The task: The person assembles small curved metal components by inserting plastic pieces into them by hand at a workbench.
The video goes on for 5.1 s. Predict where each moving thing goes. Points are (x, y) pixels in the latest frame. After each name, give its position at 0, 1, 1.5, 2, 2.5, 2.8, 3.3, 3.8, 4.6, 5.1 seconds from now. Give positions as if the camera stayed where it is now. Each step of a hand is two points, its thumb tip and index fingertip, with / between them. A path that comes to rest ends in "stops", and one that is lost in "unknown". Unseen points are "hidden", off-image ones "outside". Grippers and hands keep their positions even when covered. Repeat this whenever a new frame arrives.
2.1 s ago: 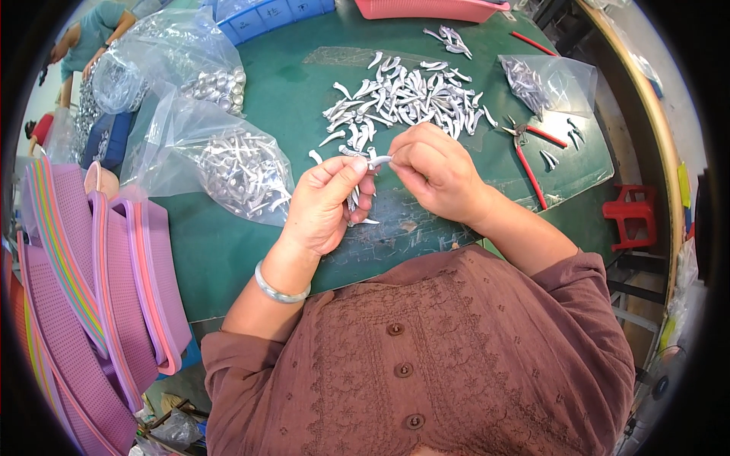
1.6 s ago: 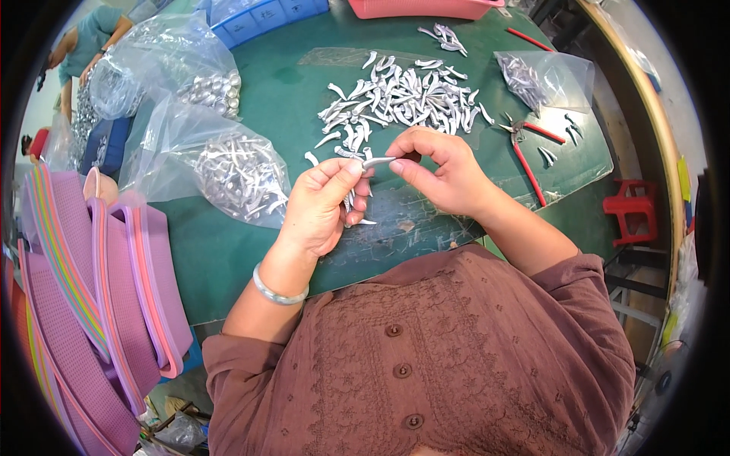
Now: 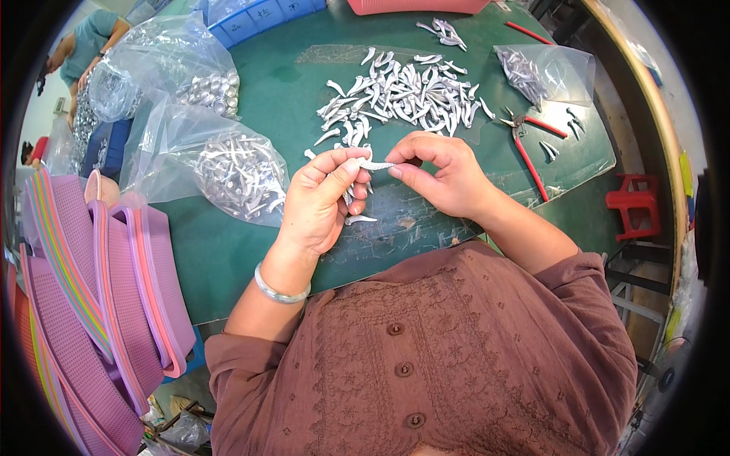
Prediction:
curved silver metal piece: (374, 165) (373, 166) (349, 170) hidden hidden hidden hidden hidden hidden hidden
curved silver metal piece: hidden hidden hidden (399, 107) (373, 153) (372, 155) (373, 156) (373, 158) (376, 164) (488, 126)
left hand: (353, 162)/(365, 152) (351, 159)/(363, 152) (332, 158)/(350, 154) (345, 161)/(359, 153) (357, 164)/(365, 153) (365, 170)/(369, 149) (366, 170)/(369, 153) (358, 162)/(365, 162) (368, 171)/(373, 167) (361, 175)/(369, 173)

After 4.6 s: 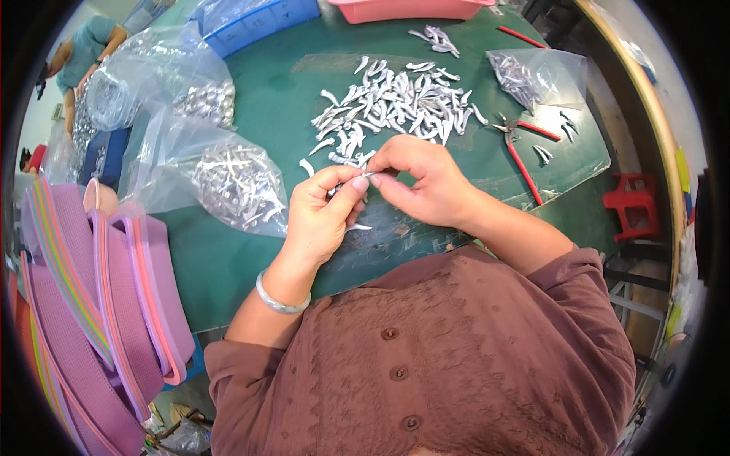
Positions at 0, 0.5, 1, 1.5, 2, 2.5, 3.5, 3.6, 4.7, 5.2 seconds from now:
handful of curved metal pieces: (335, 193) (333, 194) (330, 196) (327, 197) (335, 202) (342, 206) (342, 207) (342, 207) (335, 200) (338, 207)
curved silver metal piece: (368, 174) (479, 133) (571, 140) (578, 147) stops
curved silver metal piece: hidden hidden hidden hidden (402, 132) (364, 170) (366, 169) (366, 169) (372, 175) (371, 175)
left hand: (361, 181)/(366, 177) (354, 185)/(362, 183) (341, 178)/(348, 177) (321, 164)/(339, 162) (335, 170)/(350, 166) (342, 173)/(359, 174) (344, 176)/(357, 168) (342, 176)/(357, 168) (351, 179)/(360, 162) (349, 176)/(358, 162)
right hand: (378, 180)/(378, 172) (490, 146)/(490, 137) (576, 147)/(577, 143) (510, 141)/(508, 133) (419, 138)/(417, 133) (396, 177)/(388, 173) (396, 174)/(391, 173) (396, 174)/(391, 173) (395, 177)/(385, 151) unknown

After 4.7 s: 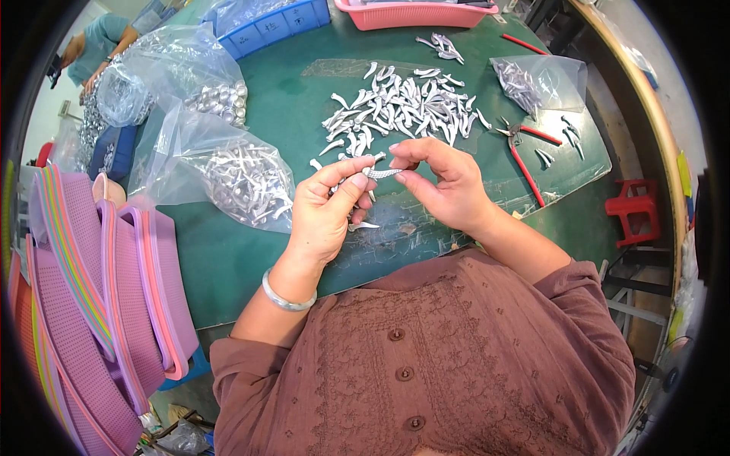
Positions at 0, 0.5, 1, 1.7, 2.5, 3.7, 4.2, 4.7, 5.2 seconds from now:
clear plastic bag of curved metal pieces: (225, 172) (225, 172) (225, 172) (225, 172) (225, 172) (225, 172) (225, 172) (227, 176) (240, 173)
handful of curved metal pieces: (346, 196) (349, 204) (347, 202) (345, 200) hidden (327, 196) (248, 222) hidden hidden
curved silver metal piece: (382, 173) (381, 173) (381, 173) (381, 174) (382, 174) (348, 167) hidden hidden hidden

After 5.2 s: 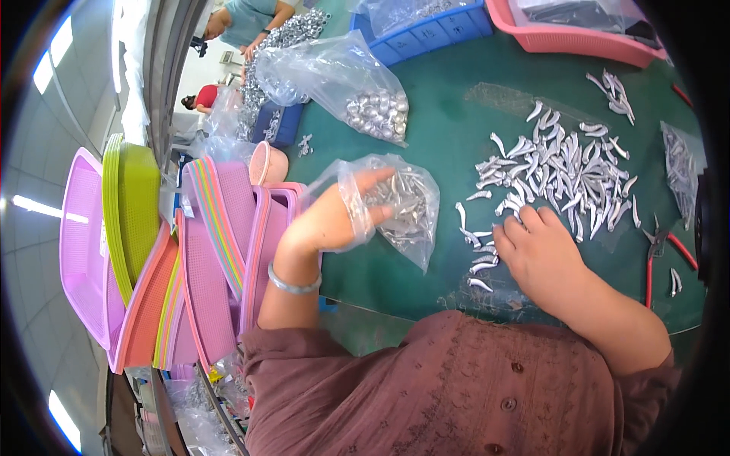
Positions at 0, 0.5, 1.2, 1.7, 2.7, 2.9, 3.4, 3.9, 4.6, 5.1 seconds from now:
clear plastic bag of curved metal pieces: (386, 203) (365, 203) stops
curved silver metal piece: hidden hidden (501, 207) (502, 208) (495, 202) (497, 206) (496, 207) (498, 206) (493, 202) (474, 211)
left hand: (388, 208)/(392, 170) (332, 196)/(334, 182) (495, 214)/(498, 197) (495, 215)/(497, 195) (485, 207)/(485, 180) (486, 211)/(489, 190) (483, 211)/(490, 192) (480, 206)/(490, 191) (473, 199)/(484, 190) (486, 217)/(491, 205)
right hand: (517, 255)/(506, 233) (524, 251)/(514, 239) (514, 216)/(504, 169) (514, 213)/(506, 167) (515, 212)/(504, 190) (513, 215)/(504, 205) (511, 218)/(507, 207) (511, 226)/(508, 217) (513, 234)/(513, 229) unknown

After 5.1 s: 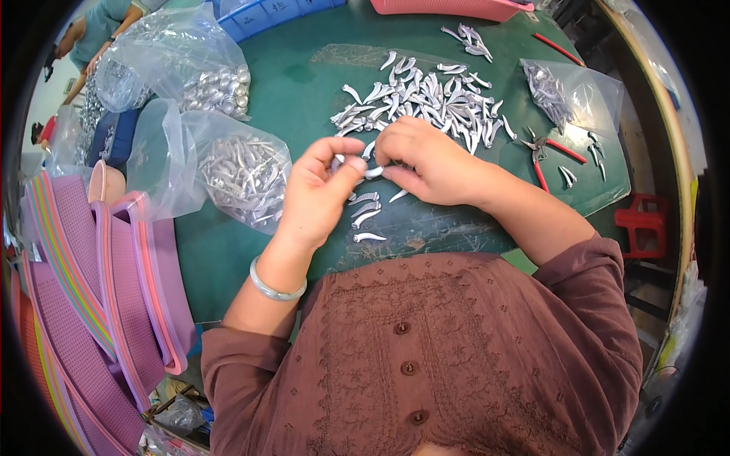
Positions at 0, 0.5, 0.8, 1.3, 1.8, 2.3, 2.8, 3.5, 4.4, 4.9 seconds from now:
curved silver metal piece: (374, 172) (379, 160) (380, 158) (379, 155) (377, 159) (377, 156) (384, 160) hidden hidden hidden
left hand: (357, 162)/(359, 150) (371, 167)/(368, 160) (377, 171)/(381, 175) (377, 169)/(383, 172) (378, 168)/(382, 168) (378, 169)/(385, 171) (375, 167)/(383, 164) unknown

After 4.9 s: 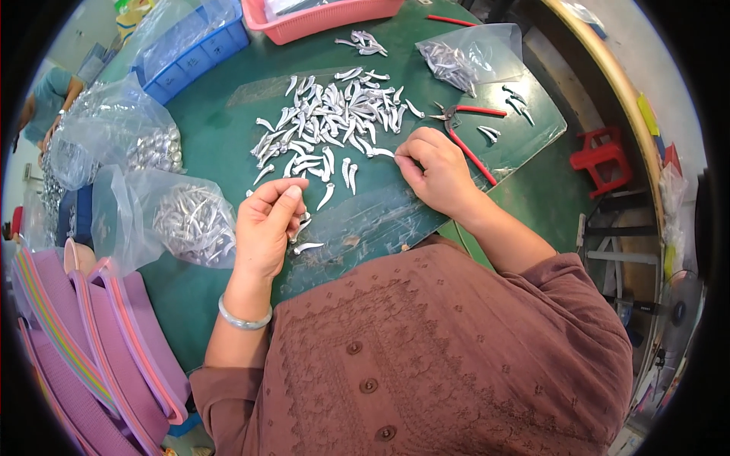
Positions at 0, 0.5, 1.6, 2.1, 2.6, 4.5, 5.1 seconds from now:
curved silver metal piece: (382, 153) (328, 191) (326, 187) (315, 111) (309, 63) hidden hidden
curved silver metal piece: hidden hidden hidden hidden hidden (301, 166) (281, 172)
left hand: (294, 188)/(304, 183) (321, 198)/(329, 193) (308, 193)/(326, 193) (310, 192)/(325, 198) (312, 192)/(325, 196) (280, 181)/(290, 174) (277, 179)/(279, 171)
right hand: (402, 161)/(404, 158) (356, 194)/(356, 188) (351, 188)/(351, 185) (336, 112)/(341, 118) (319, 52)/(323, 54) (299, 144)/(297, 142) (291, 175)/(287, 170)

